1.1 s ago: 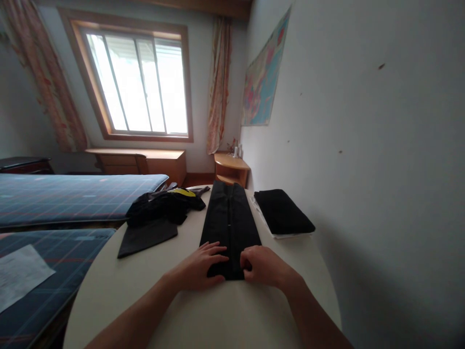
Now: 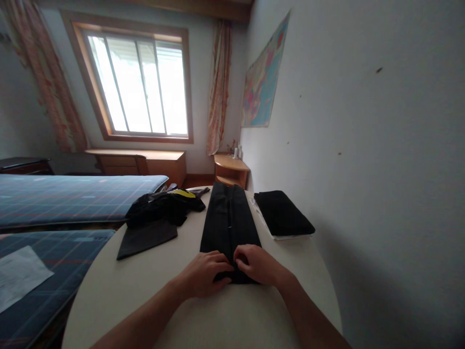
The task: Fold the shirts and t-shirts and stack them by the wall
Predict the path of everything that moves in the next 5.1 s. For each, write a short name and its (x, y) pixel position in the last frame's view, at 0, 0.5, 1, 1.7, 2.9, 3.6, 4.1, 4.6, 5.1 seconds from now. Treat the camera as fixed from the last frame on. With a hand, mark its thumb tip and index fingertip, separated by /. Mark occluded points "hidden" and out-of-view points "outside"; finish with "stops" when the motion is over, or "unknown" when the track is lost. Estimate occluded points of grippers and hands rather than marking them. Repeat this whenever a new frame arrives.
left hand: (228, 281)/(235, 273) (226, 294)/(238, 286) (224, 298)/(236, 285) (218, 274)/(227, 273) (205, 251)/(209, 246) (207, 232)/(210, 228) (207, 237)/(210, 230) (202, 262)/(197, 235) (198, 271)/(206, 244)
right hand: (238, 261)/(235, 263) (229, 249)/(226, 238) (230, 245)/(227, 237) (237, 287)/(231, 264) (259, 260)/(250, 255) (252, 236)/(251, 238) (246, 242)/(245, 230) (226, 265)/(223, 245) (229, 278)/(224, 247)

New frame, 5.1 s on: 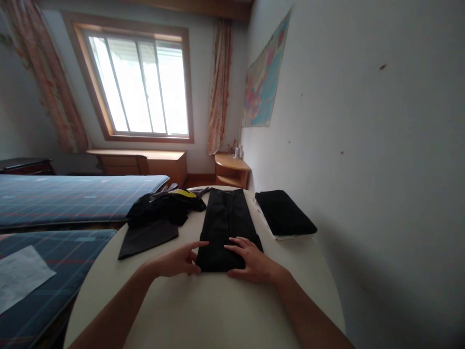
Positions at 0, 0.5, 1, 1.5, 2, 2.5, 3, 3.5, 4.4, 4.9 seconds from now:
plain black shirt: (228, 231) (227, 250) (228, 266) (228, 270) (229, 265) (227, 275) (225, 275) (227, 279) stops
left hand: (199, 271)/(208, 244) (201, 254)/(201, 247) (209, 293)/(208, 278) (199, 311)/(204, 296) (212, 242)/(214, 238) (213, 255)/(214, 252) (210, 243)/(213, 239) (208, 245)/(214, 240) (207, 235)/(209, 233) (203, 240)/(203, 227)
right hand: (230, 278)/(225, 247) (231, 293)/(225, 276) (244, 295)/(244, 281) (254, 315)/(253, 299) (248, 244)/(244, 238) (247, 263)/(240, 256) (245, 246)/(241, 240) (246, 247)/(241, 242) (247, 237)/(243, 234) (247, 240)/(247, 234)

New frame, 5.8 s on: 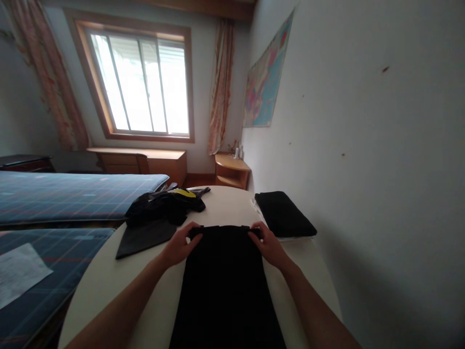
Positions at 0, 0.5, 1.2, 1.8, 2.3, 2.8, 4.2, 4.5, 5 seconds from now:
plain black shirt: (226, 281) (227, 274) (226, 272) (225, 267) (229, 239) (230, 228) (228, 284) stops
left hand: (201, 234)/(200, 231) (204, 224)/(204, 221) (202, 221)/(201, 215) (217, 240)/(215, 228) (232, 264)/(235, 248) (219, 249)/(223, 234) (214, 252)/(219, 247) (208, 249)/(210, 245) (202, 251)/(200, 242)
right hand: (249, 233)/(250, 230) (246, 223)/(245, 223) (248, 223)/(248, 215) (228, 241)/(231, 229) (230, 237)/(230, 225) (226, 252)/(228, 235) (231, 265)/(227, 257) (242, 252)/(237, 241) (249, 254)/(252, 246)

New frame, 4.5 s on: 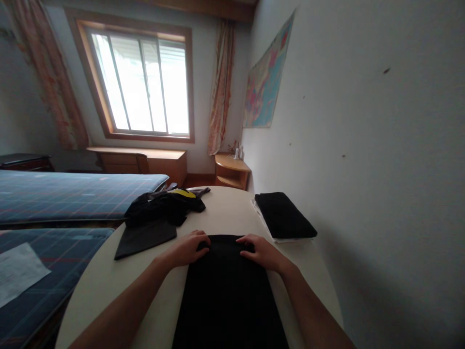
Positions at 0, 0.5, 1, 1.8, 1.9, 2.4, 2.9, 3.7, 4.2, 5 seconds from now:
plain black shirt: (227, 287) (228, 288) (225, 282) (226, 251) (226, 254) (227, 260) (223, 259) (227, 267) (224, 278) (225, 275)
left hand: (207, 250)/(210, 246) (201, 252)/(200, 242) (201, 239)/(201, 237) (199, 227)/(196, 223) (198, 234)/(195, 229) (194, 273)/(195, 260) (197, 233)/(198, 229) (220, 256)/(219, 235) (210, 248)/(210, 246) (210, 236)/(210, 233)
right hand: (242, 253)/(237, 242) (249, 255)/(251, 247) (249, 246)/(250, 241) (254, 234)/(256, 227) (256, 240)/(258, 233) (263, 267)/(262, 257) (228, 252)/(225, 235) (233, 252)/(235, 236) (226, 249)/(225, 238) (229, 252)/(234, 245)

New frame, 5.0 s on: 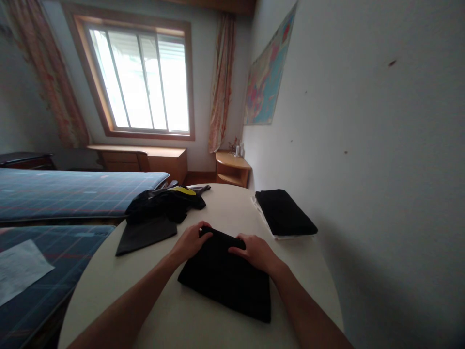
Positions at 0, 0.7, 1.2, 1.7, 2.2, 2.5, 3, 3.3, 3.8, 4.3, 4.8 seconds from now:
plain black shirt: (225, 271) (224, 253) (230, 255) (235, 268) (239, 274) (239, 262) (243, 245) (254, 216) (282, 205) (283, 209) (283, 210)
left hand: (210, 233)/(210, 230) (214, 238)/(217, 227) (222, 257)/(228, 237) (235, 295)/(251, 270) (226, 288)/(244, 277) (230, 260)/(232, 238) (218, 242)/(212, 226) stops
right hand: (229, 249)/(235, 242) (217, 259)/(222, 233) (230, 248)/(230, 242) (240, 235)/(242, 238) (240, 240)/(245, 242) (245, 235)/(250, 234) (248, 225)/(242, 219) (252, 197)/(246, 193) (281, 186)/(278, 181) (285, 194)/(286, 191) (266, 203)/(276, 197)

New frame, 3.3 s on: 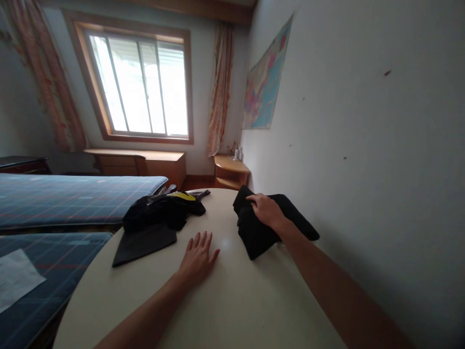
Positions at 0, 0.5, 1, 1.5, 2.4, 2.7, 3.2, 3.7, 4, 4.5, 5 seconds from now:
plain black shirt: (256, 224) (284, 211) (284, 215) stops
black t-shirt with yellow and white print: (168, 210) (168, 210) (168, 210) (168, 210) (168, 210) (168, 212) (181, 229) (195, 239) (200, 245) (201, 247) (203, 248)
right hand: (253, 203)/(246, 199) (282, 191)/(279, 186) (285, 199)/(286, 196) (267, 208)/(276, 202) (233, 249)/(234, 237) (233, 250)/(234, 238) (235, 249)/(235, 239) (234, 251)/(231, 243) (244, 231)/(243, 234) (233, 253)/(228, 239) (244, 235)/(241, 233)

